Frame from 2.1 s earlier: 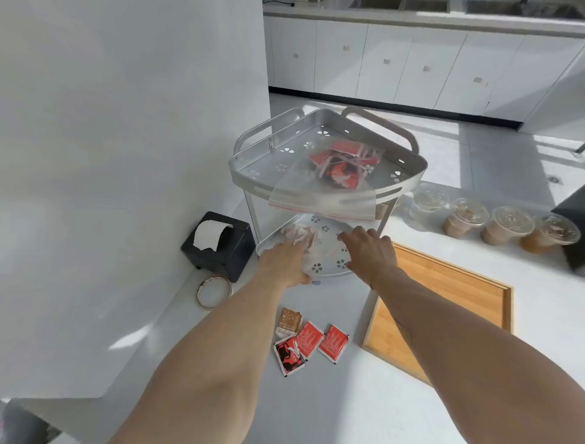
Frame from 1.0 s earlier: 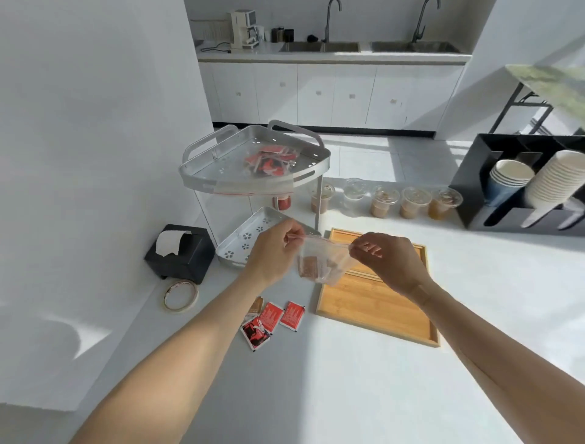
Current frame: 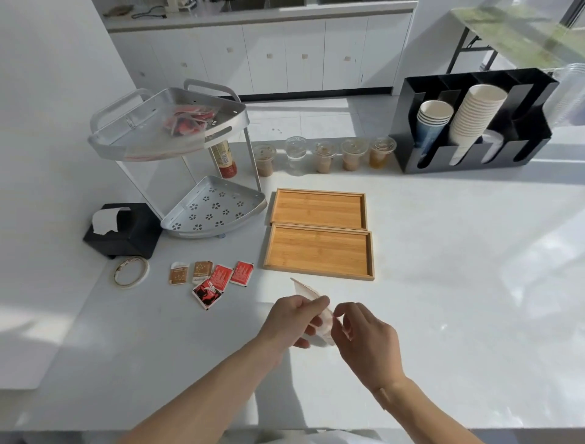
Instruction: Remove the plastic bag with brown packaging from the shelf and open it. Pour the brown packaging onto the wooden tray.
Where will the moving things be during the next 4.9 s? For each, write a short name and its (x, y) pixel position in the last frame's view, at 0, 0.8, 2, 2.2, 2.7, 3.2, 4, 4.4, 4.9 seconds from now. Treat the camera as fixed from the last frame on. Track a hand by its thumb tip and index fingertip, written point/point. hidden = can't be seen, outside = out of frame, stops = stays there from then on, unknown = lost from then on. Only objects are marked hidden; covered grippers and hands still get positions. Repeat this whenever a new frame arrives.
clear zip bag (for brown packets): (318, 319) (310, 321) (308, 326) (312, 331) (316, 314) (321, 308) (301, 275) (311, 258) (304, 232)
bunch of brown packets: (320, 333) hidden hidden (320, 347) (317, 321) (320, 319) (306, 279) (309, 267) (288, 239)
left hand: (323, 297)/(319, 312) (314, 313)/(310, 320) (301, 313)/(301, 322) (302, 311)/(300, 322) (283, 298)/(279, 304) (306, 295)/(297, 306) (285, 310)/(277, 279) (282, 267)/(281, 268) (265, 223)/(262, 224)
right hand: (335, 330)/(337, 322) (315, 327)/(311, 322) (307, 311)/(310, 326) (311, 314)/(316, 325) (350, 297)/(362, 302) (336, 279)/(358, 292) (318, 251)/(324, 265) (328, 221)/(332, 233) (342, 227)/(342, 234)

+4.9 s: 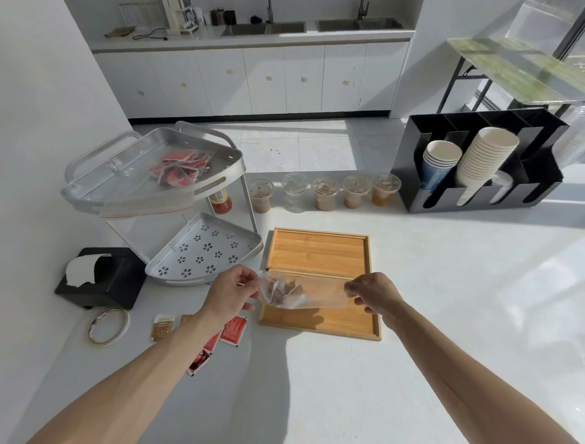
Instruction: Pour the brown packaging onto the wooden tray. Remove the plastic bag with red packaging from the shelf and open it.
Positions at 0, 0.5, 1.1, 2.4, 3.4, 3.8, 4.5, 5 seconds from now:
clear zip bag (for brown packets): (303, 291) (299, 282) (299, 271) (316, 259) (181, 367) outside outside outside
bunch of brown packets: (285, 294) (293, 292) (303, 291) (313, 301) stops
left hand: (260, 281)/(257, 283) (269, 262)/(265, 261) (283, 245)/(279, 244) (304, 229)/(297, 227) (133, 340)/(137, 346) (78, 418)/(79, 423) (103, 433)/(93, 411) (105, 358)/(104, 347)
right hand: (346, 285)/(346, 293) (334, 290)/(332, 296) (323, 285)/(321, 289) (343, 281)/(336, 284) (245, 331)/(249, 330) (189, 414)/(189, 405) (186, 411)/(191, 398) (209, 342)/(218, 332)

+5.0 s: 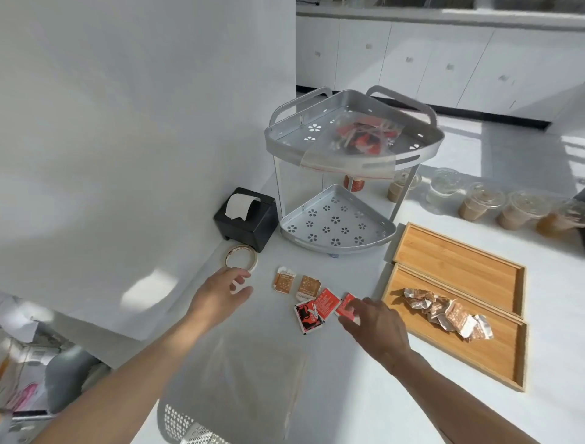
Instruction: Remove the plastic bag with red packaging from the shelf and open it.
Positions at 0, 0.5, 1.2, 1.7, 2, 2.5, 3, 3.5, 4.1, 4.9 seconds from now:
clear zip bag (for red packets): (356, 146) (356, 146) (364, 135) (436, 104) (497, 272) (501, 424) (501, 433) (487, 442) (487, 438) (474, 427)
bunch of red packets: (367, 136) (367, 136) (368, 139) (407, 141) (463, 295) (490, 426) (491, 441) outside outside outside
left hand: (250, 288)/(249, 278) (305, 169)/(305, 138) (326, 111)/(330, 113) (419, 34)/(426, 37) (479, 215)/(485, 213) (466, 378)/(476, 381) (513, 414)/(489, 418) (487, 421)/(481, 436) (503, 430)/(485, 432) (472, 402)/(471, 413)
right hand: (339, 312)/(344, 305) (390, 187)/(408, 156) (416, 121)/(412, 121) (557, 51)/(549, 56) outside outside outside (508, 431)/(502, 432) (488, 403)/(482, 413) (479, 419)/(471, 410)

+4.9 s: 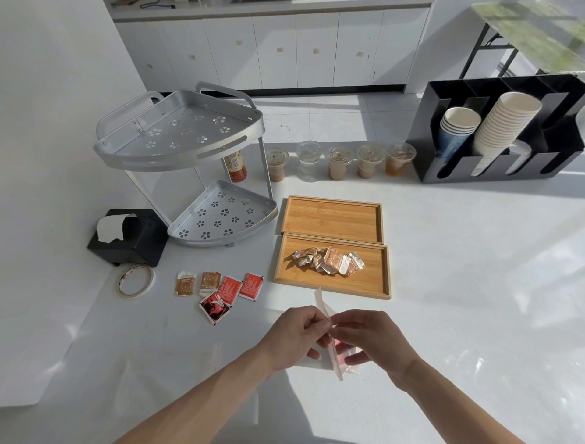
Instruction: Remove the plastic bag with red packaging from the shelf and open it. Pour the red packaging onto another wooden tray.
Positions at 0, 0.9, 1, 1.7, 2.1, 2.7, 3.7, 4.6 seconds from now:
clear zip bag (for red packets): (335, 339) (338, 347) (340, 346) (345, 328) (351, 334) (329, 289) (325, 203) (326, 195)
bunch of red packets: (344, 357) (346, 363) (347, 361) (335, 331) (328, 313) (319, 289) (300, 209) (329, 211)
left hand: (328, 320)/(331, 329) (326, 333)/(321, 343) (329, 327)/(324, 341) (319, 318)/(311, 332) (344, 334)/(345, 348) (309, 309)/(300, 287) (285, 189)/(287, 188) (305, 170)/(308, 165)
right hand: (332, 330)/(328, 326) (334, 333)/(336, 338) (334, 331)/(341, 339) (379, 300)/(386, 304) (346, 294)/(349, 310) (340, 259)/(343, 276) (363, 199)/(365, 193) (353, 212)/(356, 206)

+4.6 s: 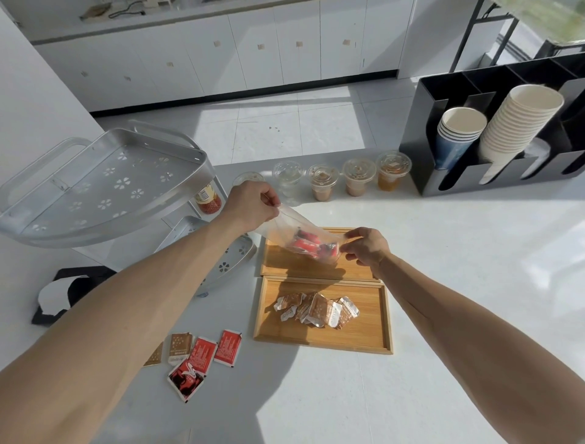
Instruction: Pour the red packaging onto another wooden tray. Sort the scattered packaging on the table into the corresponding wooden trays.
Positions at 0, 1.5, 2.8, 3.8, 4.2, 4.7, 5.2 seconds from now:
clear zip bag (for red packets): (305, 235) (271, 288) outside outside outside stops
left hand: (274, 212)/(278, 205) (228, 224)/(230, 223) outside (59, 429)/(57, 435) (69, 401)/(69, 399) (175, 370)/(167, 352) (191, 377)/(172, 357)
right hand: (340, 249)/(344, 239) (341, 231)/(343, 230) (147, 400)/(143, 389) (157, 370)/(161, 355) (190, 356)/(192, 345) (225, 348)/(230, 333) (226, 355)/(229, 330)

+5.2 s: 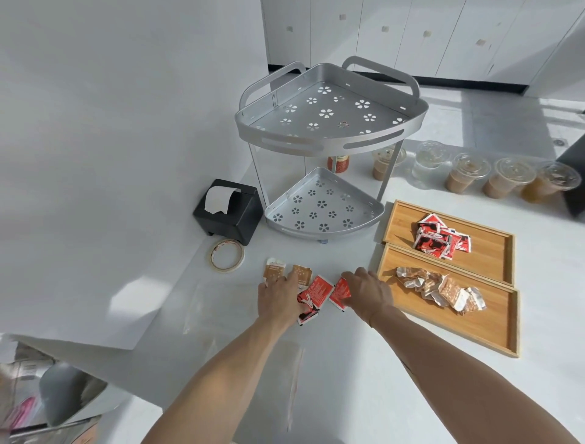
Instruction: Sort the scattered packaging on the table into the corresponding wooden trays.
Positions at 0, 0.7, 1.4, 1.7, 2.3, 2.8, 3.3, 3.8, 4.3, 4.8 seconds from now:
red packet: (341, 293) (373, 325) (412, 348) (452, 357) (516, 298) (486, 260) (473, 257) (477, 255) stops
pair of red and black packets: (313, 298) (322, 292) (329, 302) (353, 308) (404, 252) (407, 226) stops
left hand: (310, 305)/(294, 283) (315, 294)/(326, 272) (322, 295)/(331, 287) (355, 305)/(362, 295) (405, 252)/(416, 240) (404, 218)/(419, 215) (407, 228)/(417, 216) (412, 226)/(413, 214) (364, 292)/(356, 278) (281, 313)/(279, 301)
right hand: (342, 298)/(346, 279) (381, 323)/(375, 312) (417, 344)/(421, 345) (453, 353)/(454, 350) (522, 289)/(515, 283) (488, 249)/(486, 249) (476, 246)/(475, 244) (484, 250)/(487, 246) (455, 271)/(453, 273) (376, 297)/(374, 295)

